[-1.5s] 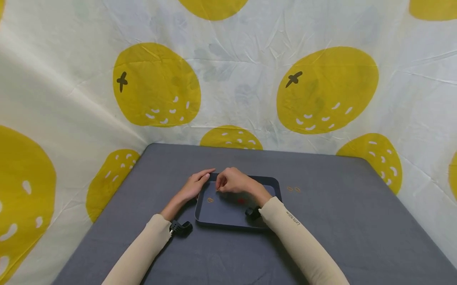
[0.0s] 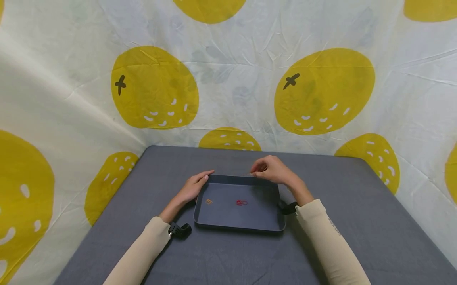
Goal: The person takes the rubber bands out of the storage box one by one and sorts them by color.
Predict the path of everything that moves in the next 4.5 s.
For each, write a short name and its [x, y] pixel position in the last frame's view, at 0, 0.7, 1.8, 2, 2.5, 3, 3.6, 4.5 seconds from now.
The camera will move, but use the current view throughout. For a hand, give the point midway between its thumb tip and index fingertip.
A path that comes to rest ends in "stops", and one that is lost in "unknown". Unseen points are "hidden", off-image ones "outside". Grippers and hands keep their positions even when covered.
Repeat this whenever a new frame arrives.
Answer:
yellow rubber band: [252, 174] [271, 172] [293, 181] [297, 184] [302, 188] stops
right hand: [257, 175] [277, 173] [300, 182] [303, 183] [308, 188] [308, 191] stops

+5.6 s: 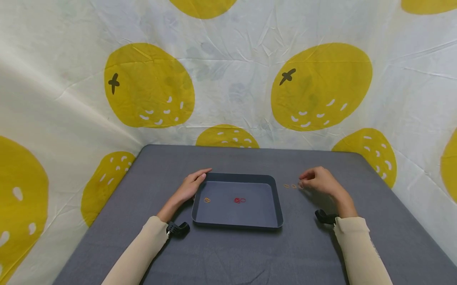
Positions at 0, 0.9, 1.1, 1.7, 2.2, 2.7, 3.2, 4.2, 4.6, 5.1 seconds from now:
right hand: [305, 182] [292, 179] [288, 179] [273, 179] [260, 177] [247, 180] [237, 184] [214, 199] stops

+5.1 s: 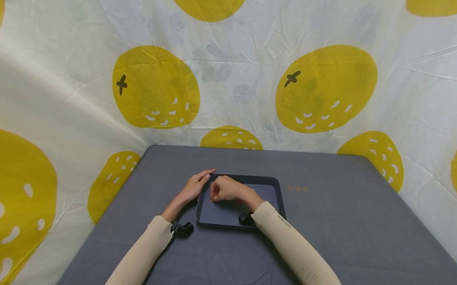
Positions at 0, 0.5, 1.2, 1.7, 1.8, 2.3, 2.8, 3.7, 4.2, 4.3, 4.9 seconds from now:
yellow rubber band: [212, 200] [213, 198] [221, 193] [234, 187] [237, 185] [253, 183] [274, 183] [301, 182] [310, 188] stops
right hand: [216, 201] [218, 198] [225, 192] [237, 186] [240, 185] [257, 184] [278, 182] [307, 181] [315, 185] stops

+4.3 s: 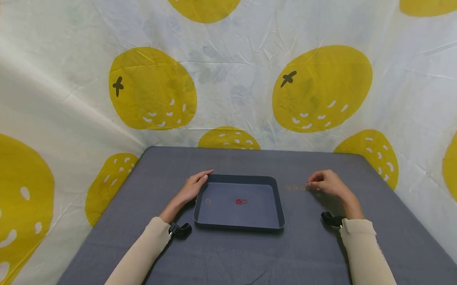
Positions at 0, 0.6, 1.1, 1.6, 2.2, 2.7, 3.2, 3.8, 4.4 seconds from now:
right hand: [313, 186] [314, 187] [314, 189] [315, 190] [315, 190] [316, 188] [313, 184] [307, 180] [294, 179]

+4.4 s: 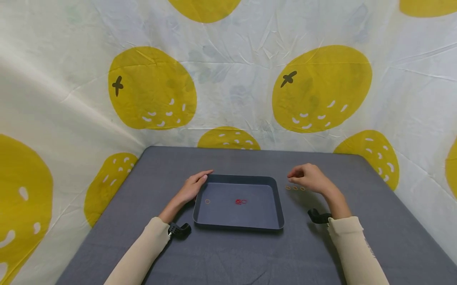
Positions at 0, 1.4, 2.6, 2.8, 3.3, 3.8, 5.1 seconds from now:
right hand: [294, 180] [239, 185] [213, 201] [212, 202] [211, 204] [211, 204] [213, 201]

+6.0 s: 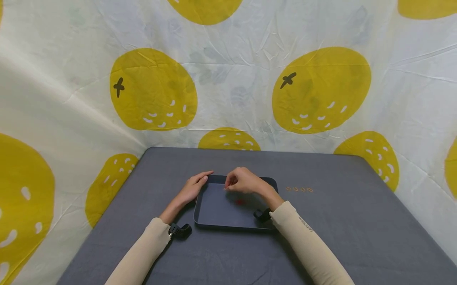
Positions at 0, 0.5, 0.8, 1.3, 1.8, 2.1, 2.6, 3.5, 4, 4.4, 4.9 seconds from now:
yellow rubber band: [226, 191] [236, 185] [243, 182] [264, 177] [284, 179] [296, 179] [311, 184] [317, 190] stops
right hand: [231, 190] [241, 185] [249, 183] [271, 179] [291, 181] [302, 181] [317, 185] [323, 190] stops

